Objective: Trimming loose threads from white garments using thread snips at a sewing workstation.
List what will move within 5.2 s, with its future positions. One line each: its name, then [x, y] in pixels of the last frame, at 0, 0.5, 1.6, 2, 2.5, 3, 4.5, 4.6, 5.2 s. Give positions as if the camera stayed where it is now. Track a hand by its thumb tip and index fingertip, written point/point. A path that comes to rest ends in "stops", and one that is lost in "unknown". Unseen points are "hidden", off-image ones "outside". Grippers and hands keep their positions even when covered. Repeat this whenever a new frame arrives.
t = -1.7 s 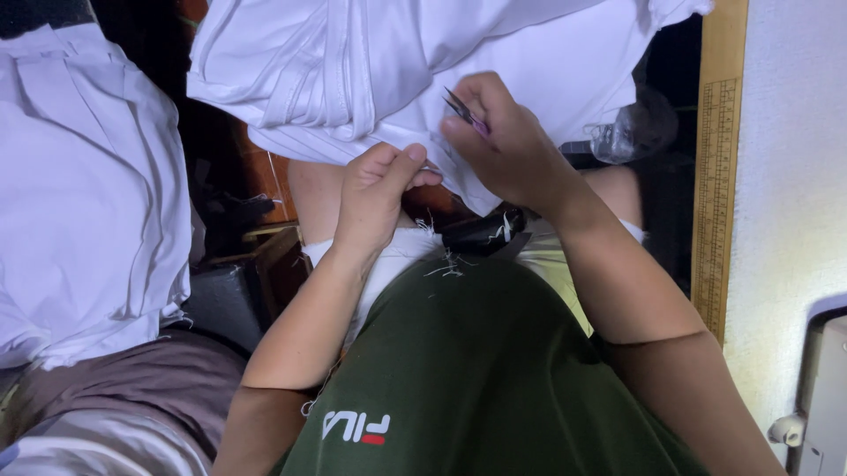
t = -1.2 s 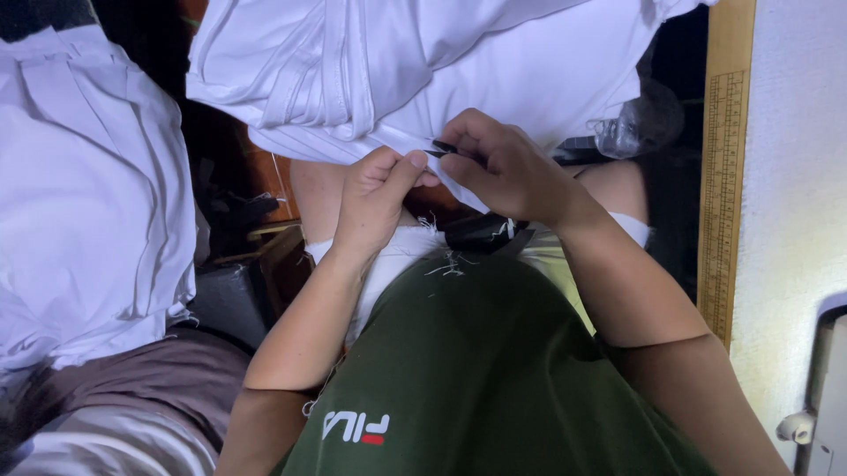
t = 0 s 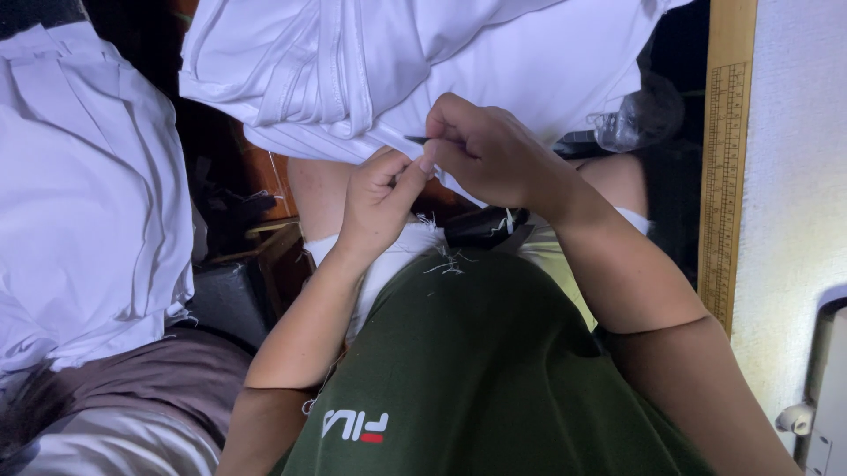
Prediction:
black thread snips: [429, 140] [429, 138] [424, 126] [441, 111] [435, 135] [424, 131] [426, 133] [425, 135] [417, 128]
left hand: [426, 161]/[432, 173] [426, 159]/[432, 176] [427, 160]/[434, 173] [401, 136]/[411, 151] [403, 139]/[416, 150] [403, 141]/[417, 150] [398, 150]/[413, 154] stops
right hand: [440, 148]/[435, 146] [437, 143]/[432, 145] [419, 132]/[420, 143] [428, 115]/[428, 122] [435, 152]/[433, 134] [428, 142]/[424, 137] [418, 146]/[434, 139] [417, 149]/[433, 138] [415, 135]/[430, 139]

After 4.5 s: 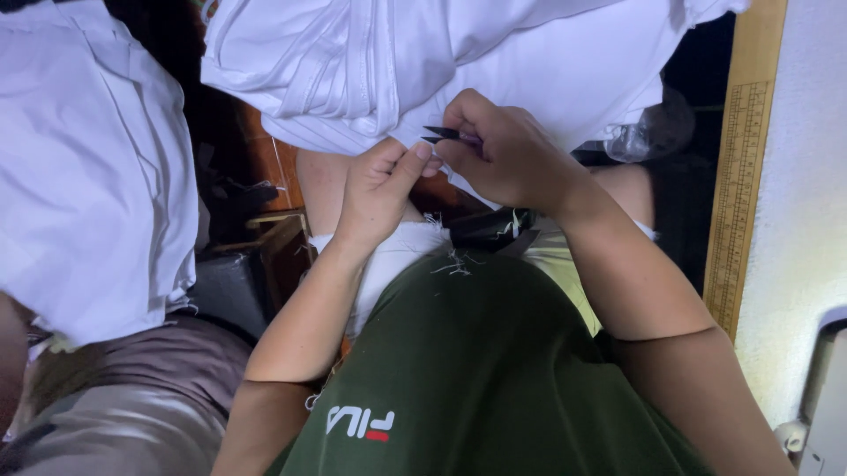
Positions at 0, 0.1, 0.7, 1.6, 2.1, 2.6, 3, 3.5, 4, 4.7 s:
black thread snips: [453, 135] [453, 137] [444, 129] [485, 141] [599, 198] [549, 193] [584, 221] [588, 219] [614, 208] [582, 210]
bundle of white garments: [446, 71] [446, 72] [443, 73] [456, 79] [480, 106] [493, 119] [515, 127] [506, 122] [540, 102] [465, 111]
left hand: [423, 150]/[436, 155] [422, 149]/[437, 156] [423, 151]/[435, 160] [409, 147]/[420, 154] [424, 145]/[430, 154] [435, 166]/[450, 172] [526, 206]/[525, 204] [562, 240]/[555, 240] [503, 169]/[491, 180] [496, 211]/[507, 212]
right hand: [444, 147]/[460, 141] [443, 151]/[460, 141] [442, 136]/[456, 141] [468, 150]/[465, 121] [570, 211]/[572, 226] [528, 200]/[532, 198] [568, 220]/[568, 235] [570, 218]/[571, 238] [591, 202]/[581, 203] [555, 210]/[546, 223]

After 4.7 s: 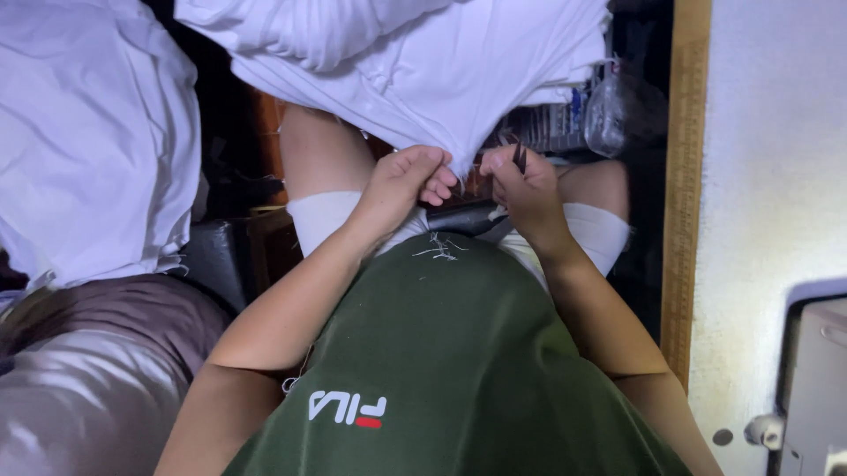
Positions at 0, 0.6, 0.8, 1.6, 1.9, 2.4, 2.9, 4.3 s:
black thread snips: [519, 155] [451, 139] [468, 139] [520, 150] [529, 154] [527, 149] [530, 140] [535, 164]
bundle of white garments: [404, 50] [414, 49] [411, 48] [413, 70] [420, 72] [423, 68] [415, 70] outside
left hand: [436, 152]/[450, 158] [422, 130]/[433, 133] [429, 129]/[438, 132] [439, 146]/[447, 164] [443, 151]/[450, 165] [467, 176]/[450, 151] [474, 184]/[457, 175] outside
right hand: [494, 154]/[486, 169] [446, 140]/[451, 122] [458, 139]/[458, 138] [493, 145]/[494, 158] [507, 152]/[507, 168] [503, 149]/[504, 162] [506, 140]/[506, 154] [519, 155]/[523, 175]

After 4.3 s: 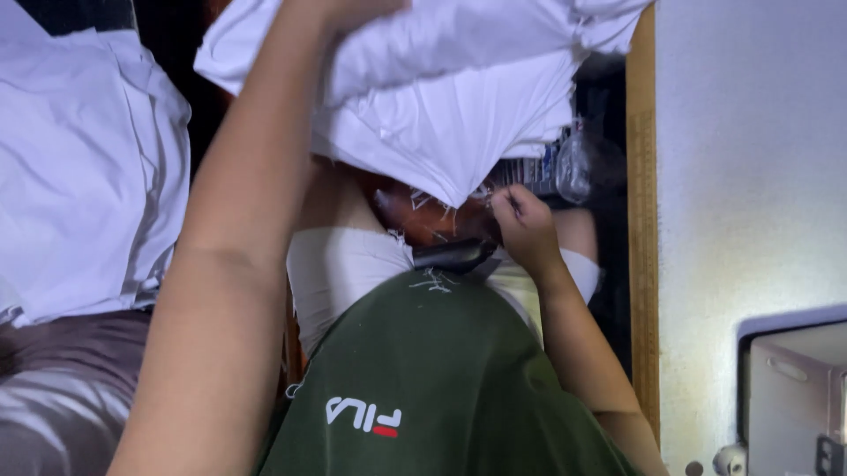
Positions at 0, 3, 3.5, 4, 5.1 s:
black thread snips: [513, 205] [620, 263] [499, 188] [530, 197] [496, 153]
bundle of white garments: [443, 46] [734, 156] stops
white garment: hidden [433, 122] [397, 123] [421, 141] [404, 120]
left hand: [391, 11]/outside [506, 101]/[497, 116] [428, 199]/[436, 198] [453, 205]/[445, 190] [410, 143]/[468, 176]
right hand: [499, 198]/[503, 215] [596, 250]/[584, 258] [473, 179]/[479, 201] [507, 191]/[505, 205] [466, 146]/[482, 176]

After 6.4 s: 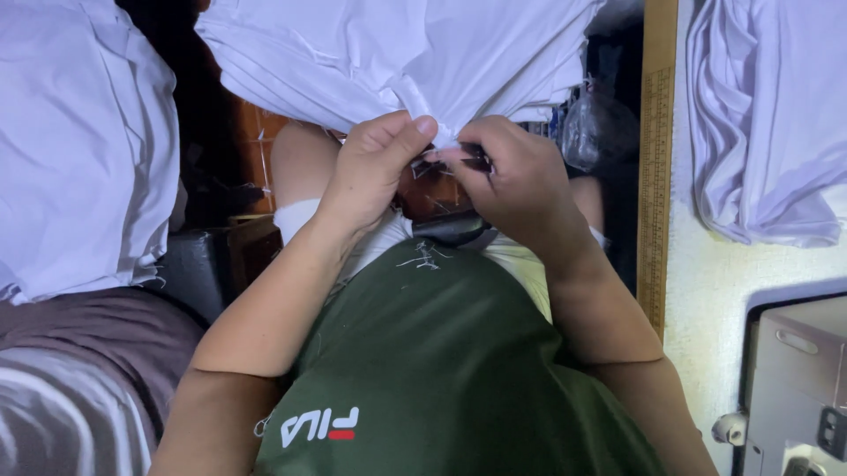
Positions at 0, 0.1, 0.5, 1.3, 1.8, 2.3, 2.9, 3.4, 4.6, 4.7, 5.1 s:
black thread snips: [468, 157] [463, 160] [476, 137] [469, 143] [469, 159] [490, 158] [476, 160] [497, 201] [496, 146] [480, 155] [487, 154]
white garment: [404, 59] [404, 53] [385, 49] [393, 51] [397, 58] [391, 63] [404, 66] [404, 68] [405, 55] [406, 55] [394, 56]
left hand: [426, 127]/[437, 143] [439, 133]/[438, 150] [415, 111]/[424, 120] [426, 127]/[436, 139] [427, 127]/[434, 138] [408, 119]/[416, 130] [413, 132]/[422, 137] [413, 120]/[423, 126] [420, 117]/[431, 127] [420, 118]/[431, 127] [411, 108]/[426, 119]
right hand: [446, 150]/[458, 142] [450, 146]/[454, 148] [483, 139]/[486, 114] [456, 146]/[464, 124] [435, 157]/[463, 144] [477, 173]/[481, 139] [452, 162]/[463, 138] [461, 199]/[464, 177] [460, 144]/[469, 119] [445, 144]/[451, 130] [473, 167]/[479, 133]

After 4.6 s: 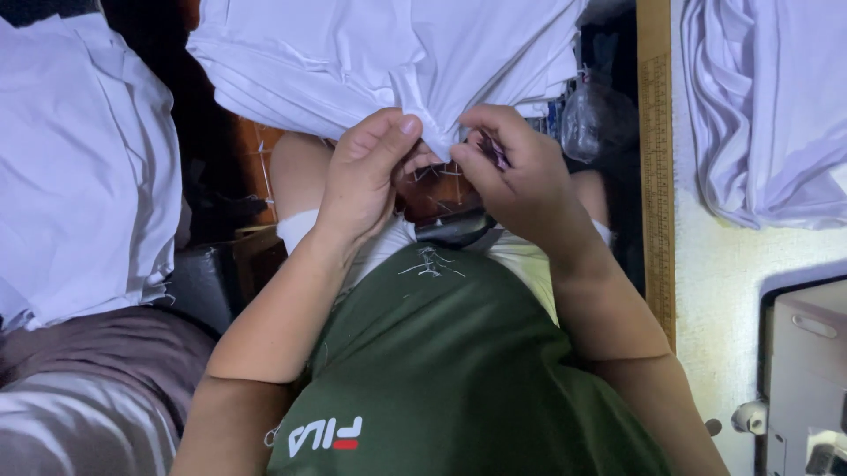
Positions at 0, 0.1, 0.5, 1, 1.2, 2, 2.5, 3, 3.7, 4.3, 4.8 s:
black thread snips: [491, 148] [476, 158] [483, 157] [469, 151] [466, 149] [484, 152] [495, 129] [506, 132] [507, 135] [474, 176] [540, 129]
white garment: [393, 63] [394, 64] [386, 66] [384, 71] [386, 74] [386, 77] [389, 81] [389, 83] [391, 86] [395, 83] [391, 88]
left hand: [414, 123]/[425, 132] [413, 124]/[425, 133] [404, 115]/[419, 125] [400, 112]/[415, 126] [405, 117]/[417, 128] [420, 121]/[437, 137] [446, 161]/[447, 108] [457, 163]/[453, 143] [439, 149]/[451, 147] [443, 160]/[451, 169] [433, 209]/[419, 242]
right hand: [455, 148]/[462, 122] [440, 149]/[445, 135] [470, 170]/[474, 136] [452, 155]/[465, 130] [449, 156]/[457, 133] [457, 149]/[459, 125] [467, 129]/[466, 139] [481, 133]/[475, 158] [480, 137]/[471, 163] [485, 165]/[455, 189] [501, 134]/[498, 138]

